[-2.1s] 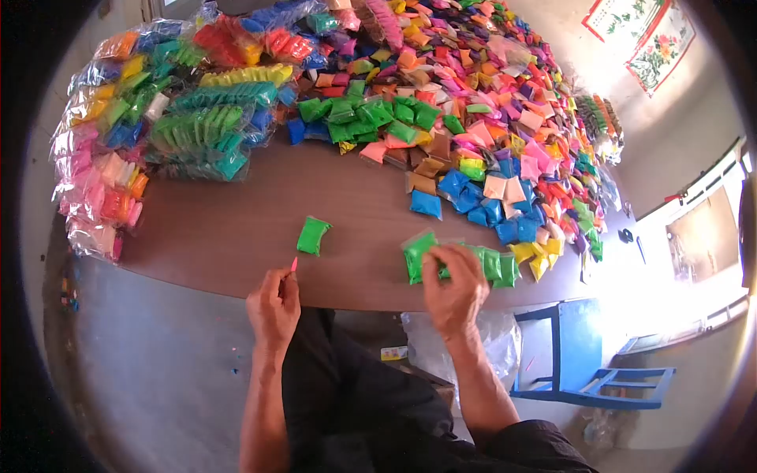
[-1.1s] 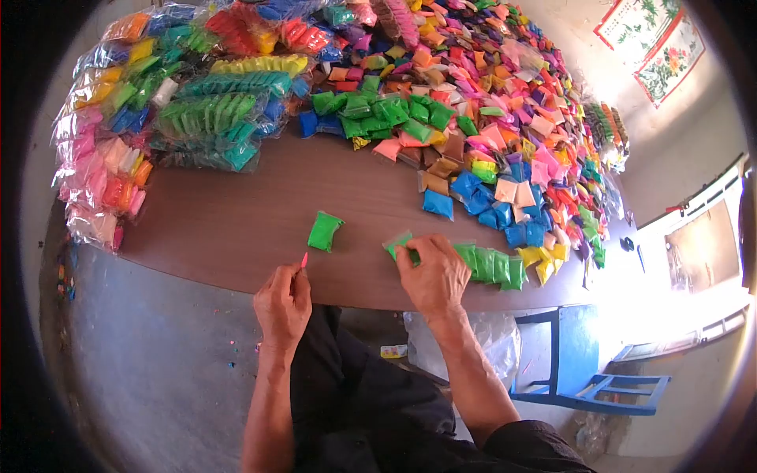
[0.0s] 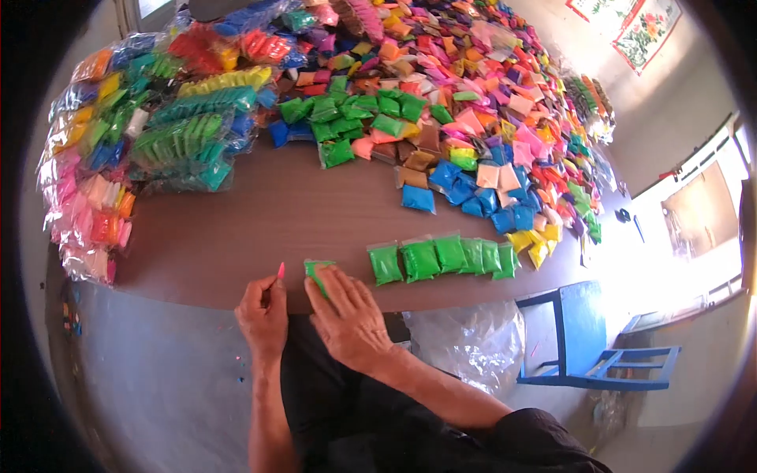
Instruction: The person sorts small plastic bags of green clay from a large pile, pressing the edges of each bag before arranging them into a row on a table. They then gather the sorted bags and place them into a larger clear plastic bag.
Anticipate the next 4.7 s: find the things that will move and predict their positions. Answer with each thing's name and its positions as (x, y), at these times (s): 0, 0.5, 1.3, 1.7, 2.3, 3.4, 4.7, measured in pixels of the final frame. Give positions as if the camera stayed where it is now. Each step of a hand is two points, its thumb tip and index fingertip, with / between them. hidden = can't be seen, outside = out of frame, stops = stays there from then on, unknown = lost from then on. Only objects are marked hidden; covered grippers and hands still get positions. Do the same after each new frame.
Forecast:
pink plastic clay tool: (280, 272) (286, 274) (305, 265) (311, 273) (319, 269) (322, 257) (290, 262)
left hand: (276, 280)/(274, 281) (281, 281)/(278, 282) (298, 270)/(297, 269) (302, 278)/(301, 275) (312, 272)/(311, 271) (314, 256)/(307, 255) (280, 268)/(277, 270)
right hand: (315, 317)/(314, 279) (312, 331)/(310, 285) (326, 309)/(321, 296) (317, 308)/(318, 290) (320, 302)/(321, 290) (318, 294)/(318, 278) (321, 286)/(324, 269)

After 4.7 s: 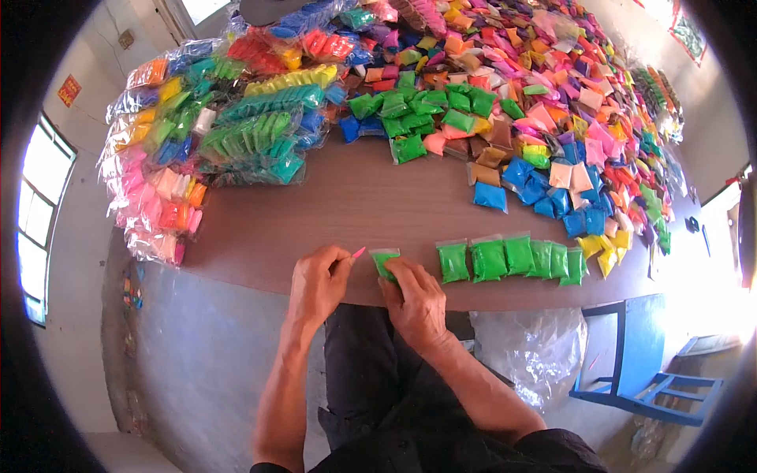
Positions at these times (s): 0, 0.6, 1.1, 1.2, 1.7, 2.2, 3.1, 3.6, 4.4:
pink plastic clay tool: (357, 254) (378, 269) (368, 262) (361, 258) (355, 265) (369, 261) (365, 266) (349, 268) (341, 265)
small green clay bag: (386, 264) (381, 265) (384, 269) (380, 269) (377, 272) (376, 269) (377, 270) (374, 271) (371, 274)
left hand: (347, 260)/(345, 261) (369, 277)/(367, 277) (363, 273)/(360, 273) (354, 266)/(352, 267) (350, 271)/(348, 271) (361, 264)/(361, 261) (356, 270)/(355, 268) (343, 275)/(341, 273) (336, 268)/(336, 266)
right hand: (386, 280)/(390, 263) (389, 278)/(396, 265) (393, 272)/(397, 261) (393, 270)/(397, 260) (392, 277)/(395, 264) (382, 286)/(382, 273) stops

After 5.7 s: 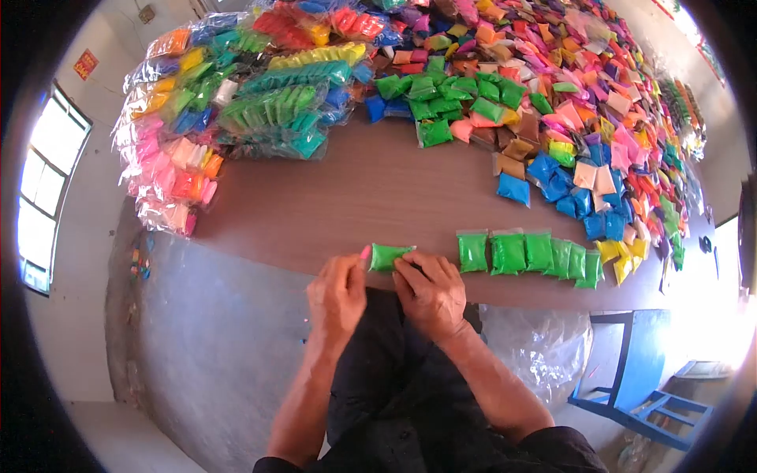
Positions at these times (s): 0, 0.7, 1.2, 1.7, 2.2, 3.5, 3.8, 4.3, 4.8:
pink plastic clay tool: (365, 253) (334, 262) (349, 265) (354, 239) stops
small green clay bag: (390, 258) (390, 260) (459, 272) (490, 265) (466, 255) stops
left hand: (358, 261)/(358, 260) (329, 268)/(326, 268) (344, 272)/(340, 274) (347, 245)/(346, 248) stops
right hand: (400, 275)/(400, 262) (402, 274)/(402, 264) (475, 268)/(474, 258) (481, 252)/(487, 246) (473, 242)/(467, 223) (476, 311)/(488, 283) (498, 310)/(514, 285) (524, 307)/(540, 287) (538, 307)/(554, 290)

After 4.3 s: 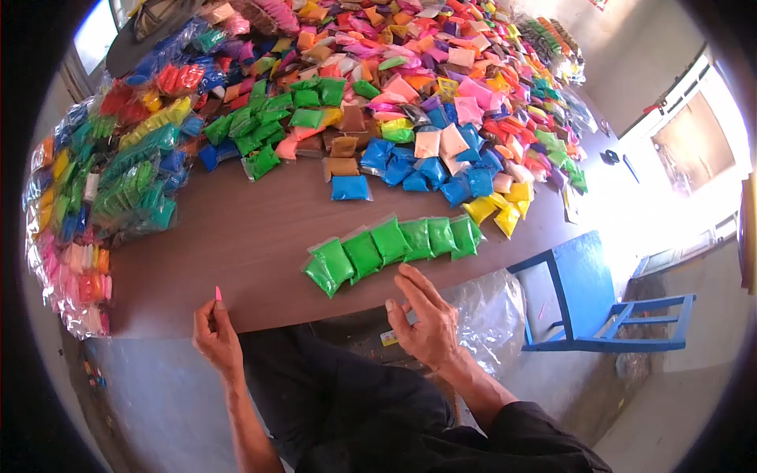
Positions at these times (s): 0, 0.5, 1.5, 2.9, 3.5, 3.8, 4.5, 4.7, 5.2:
right hand: (392, 303)/(401, 278) (410, 298)/(419, 275) (464, 285)/(470, 269) (375, 313)/(378, 297) (398, 304)/(403, 288) (411, 298)/(417, 282) (436, 289)/(439, 276) (449, 289)/(452, 276) (397, 324)/(397, 317)

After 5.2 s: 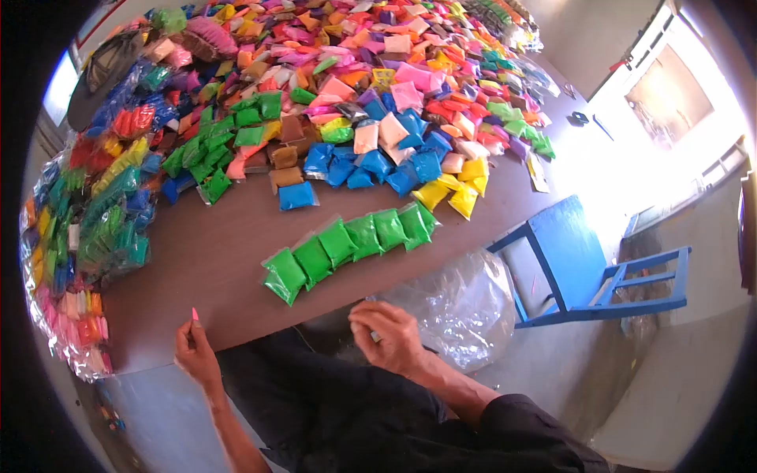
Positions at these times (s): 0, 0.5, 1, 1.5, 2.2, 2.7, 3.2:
pink plastic clay tool: (195, 316) (185, 298) (172, 302) (159, 301) (144, 332) stops
large clear plastic bag: hidden hidden hidden (468, 323) (434, 365) (286, 395) (316, 380)
left hand: (192, 322)/(192, 322) (181, 306)/(179, 300) (170, 309)/(167, 303) (160, 309)/(157, 304) (225, 376)/(195, 355) (287, 402)/(254, 368) (269, 354)/(268, 348)
right hand: (356, 323)/(354, 317) (445, 317)/(445, 304) (441, 328)/(438, 317) (490, 306)/(492, 302) (458, 325)/(469, 321) (267, 375)/(260, 346) (348, 343)/(343, 298)

